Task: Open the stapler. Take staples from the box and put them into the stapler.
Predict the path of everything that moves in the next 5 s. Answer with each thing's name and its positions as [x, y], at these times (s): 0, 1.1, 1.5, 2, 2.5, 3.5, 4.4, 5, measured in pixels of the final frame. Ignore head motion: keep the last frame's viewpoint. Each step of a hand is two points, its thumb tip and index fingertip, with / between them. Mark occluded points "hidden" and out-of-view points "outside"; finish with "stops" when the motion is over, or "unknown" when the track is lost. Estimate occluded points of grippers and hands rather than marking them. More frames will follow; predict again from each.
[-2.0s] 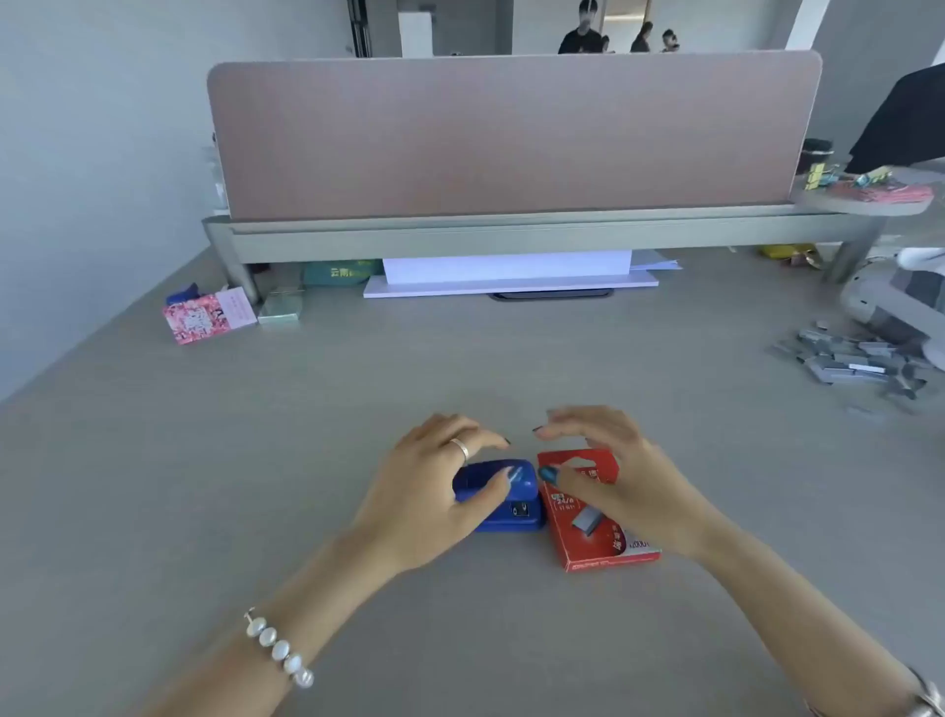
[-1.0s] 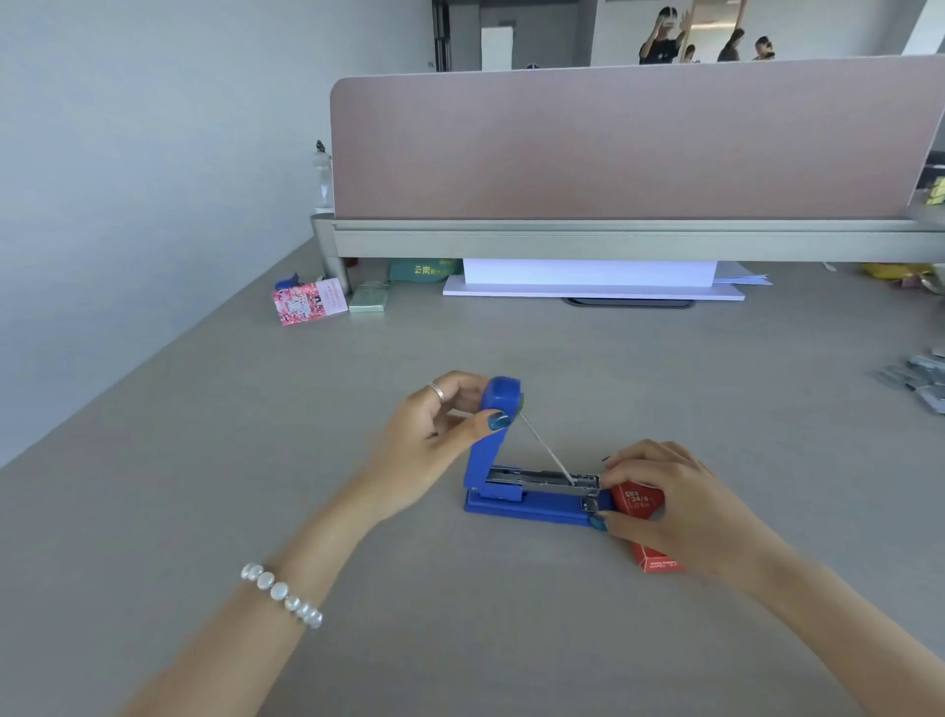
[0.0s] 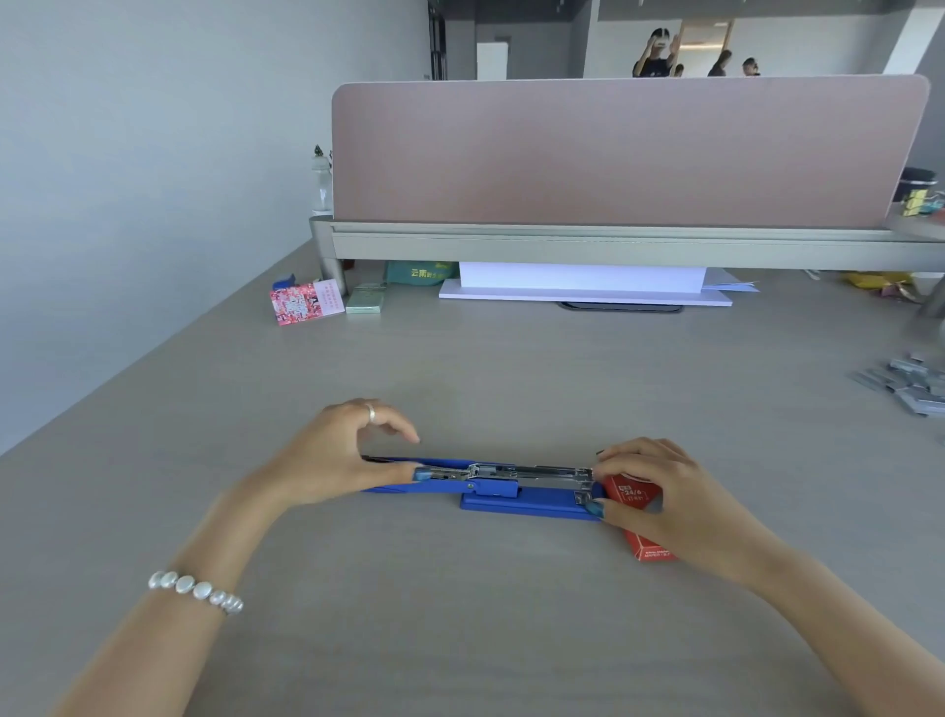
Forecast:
blue stapler: [505, 489] [571, 499] stops
red staple box: [638, 513] [668, 487] [661, 479] [659, 461] [655, 469] [649, 476] [670, 455] [670, 462]
strip of staples: hidden hidden hidden hidden hidden [616, 424] [535, 419] [549, 444]
left hand: [421, 468]/[420, 444] [644, 480]/[641, 471] [622, 466]/[653, 431] [613, 473]/[628, 456] [640, 480]/[650, 474] [616, 429]/[614, 429] [591, 412]/[591, 417] [582, 464]/[591, 447]
right hand: [593, 506]/[583, 481] [693, 509]/[681, 473] [679, 497]/[670, 472] [663, 497]/[665, 464] [665, 496]/[660, 470] [665, 499]/[660, 477] [694, 475]/[690, 455] [700, 477]/[691, 457]

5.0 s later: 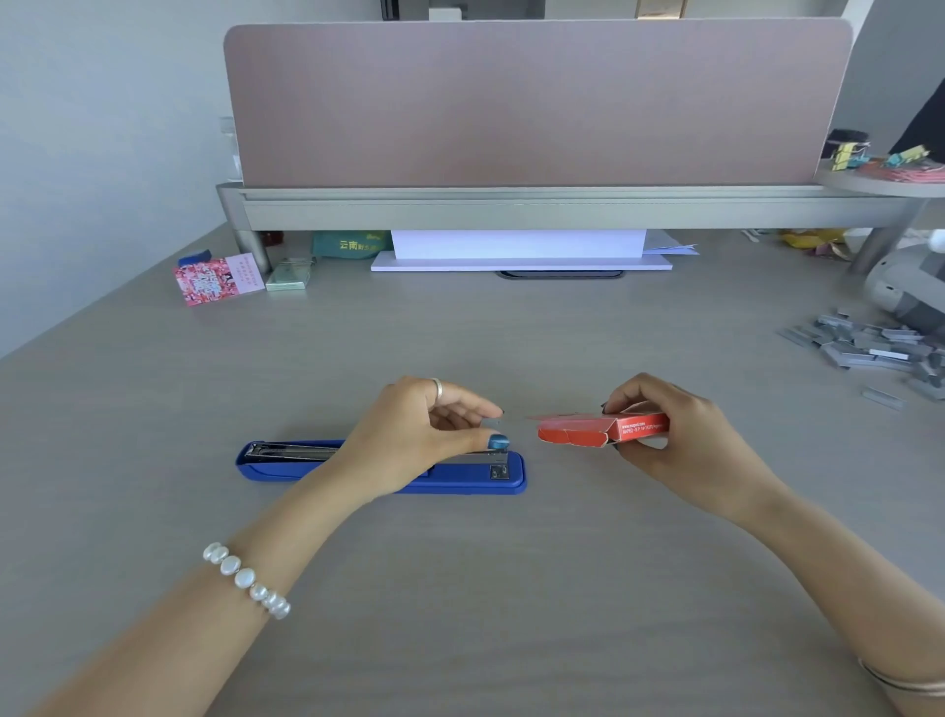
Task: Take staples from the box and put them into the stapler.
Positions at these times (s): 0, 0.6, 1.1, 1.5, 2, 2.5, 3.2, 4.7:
red staple box: [601, 429] [600, 432] [600, 432] [596, 422] [589, 421] [585, 427] [585, 433] [585, 450]
strip of staples: [451, 416] [471, 440] [478, 445] stops
left hand: [495, 436]/[504, 417] [505, 454]/[505, 439] [506, 466]/[512, 435] [544, 472]/[560, 457] [546, 443]/[563, 409] [566, 472]/[565, 423] [538, 423]/[556, 404] [571, 471]/[576, 455]
right hand: [621, 442]/[610, 422] [620, 444]/[609, 419] [618, 446]/[608, 422] [597, 447]/[597, 419] [585, 451]/[589, 427] [593, 448]/[583, 430] [589, 448]/[593, 439] [586, 466]/[578, 440]

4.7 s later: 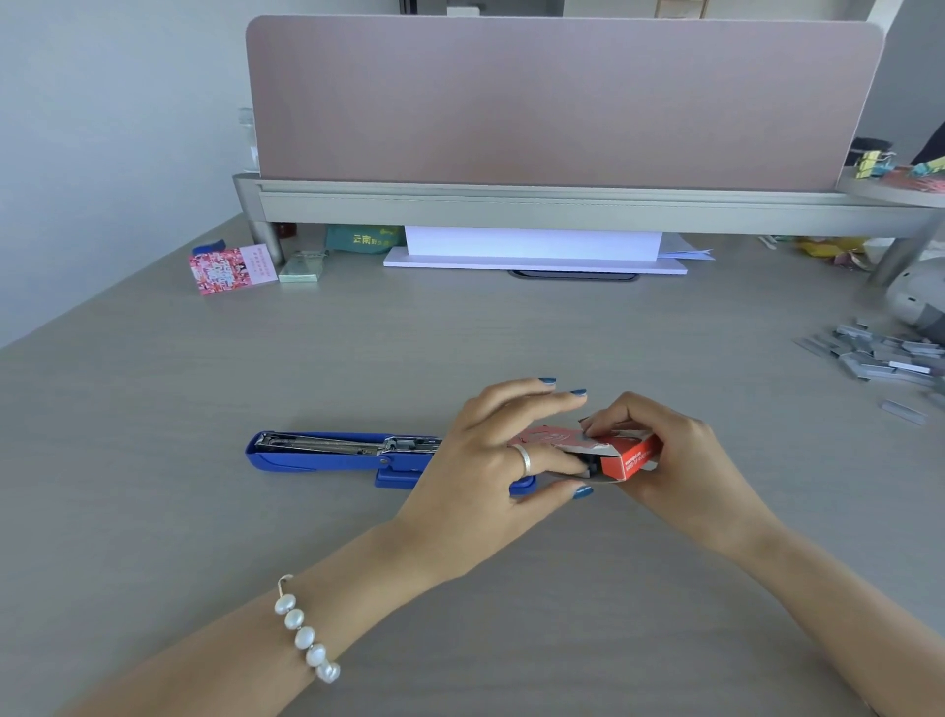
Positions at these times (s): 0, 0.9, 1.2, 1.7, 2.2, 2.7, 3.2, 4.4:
red staple box: [598, 452] [603, 439] [590, 442] [588, 448] [593, 450] [585, 457] [610, 434] [582, 469]
strip of staples: hidden [560, 395] [538, 397] [511, 399] [509, 401] [509, 404] hidden hidden
left hand: [584, 472]/[589, 456] [578, 420]/[562, 410] [524, 401]/[563, 401] [527, 420]/[574, 422] [560, 436]/[577, 415] [567, 447]/[589, 427] [494, 375]/[543, 350] [472, 441]/[485, 421]
right hand: [597, 469]/[590, 441] [592, 466]/[601, 447] [588, 469]/[593, 447] [581, 477]/[582, 452] [573, 479]/[578, 454] [581, 482]/[583, 459] [619, 450]/[614, 432] [607, 507]/[594, 447]

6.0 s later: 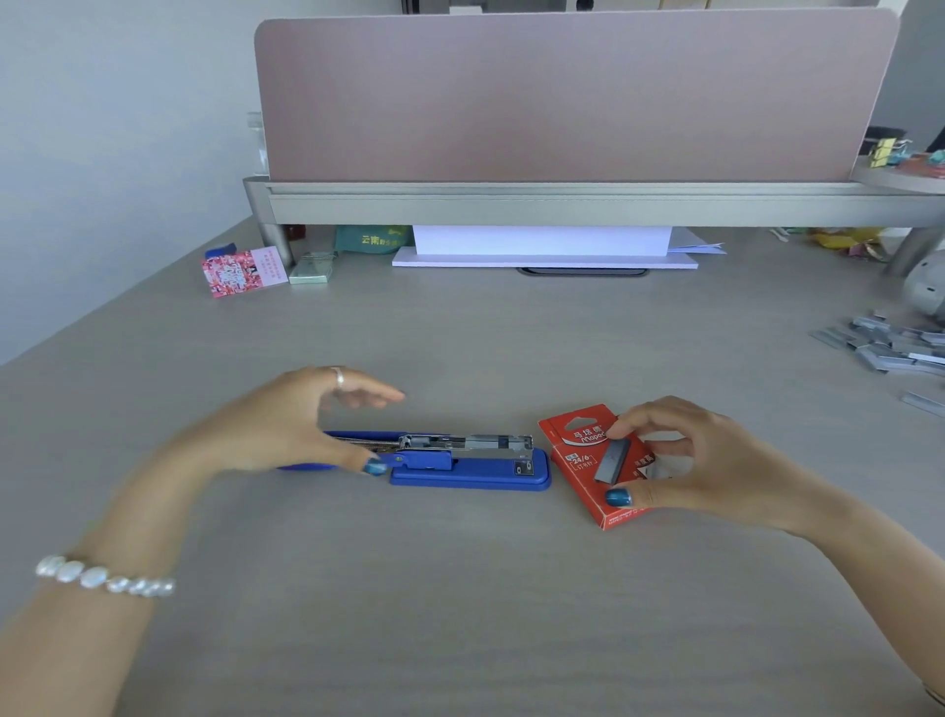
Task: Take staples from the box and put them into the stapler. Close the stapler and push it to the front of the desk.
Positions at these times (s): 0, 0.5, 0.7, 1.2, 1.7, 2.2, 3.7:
blue stapler: [450, 463] [449, 464] [451, 464] [478, 456] [487, 459] [487, 459] [501, 295]
red staple box: [601, 464] [600, 463] [599, 464] [600, 465] [599, 465] [595, 460] [565, 299]
left hand: [387, 469]/[409, 398] [328, 453]/[354, 372] [365, 417]/[368, 298] [499, 444]/[520, 404] [501, 438]/[525, 418] [499, 439]/[523, 410] [505, 275]/[513, 268]
right hand: [621, 499]/[604, 439] [621, 499]/[601, 436] [619, 500]/[600, 436] [620, 501]/[600, 439] [615, 501]/[598, 440] [608, 491]/[588, 416] [559, 316]/[557, 303]

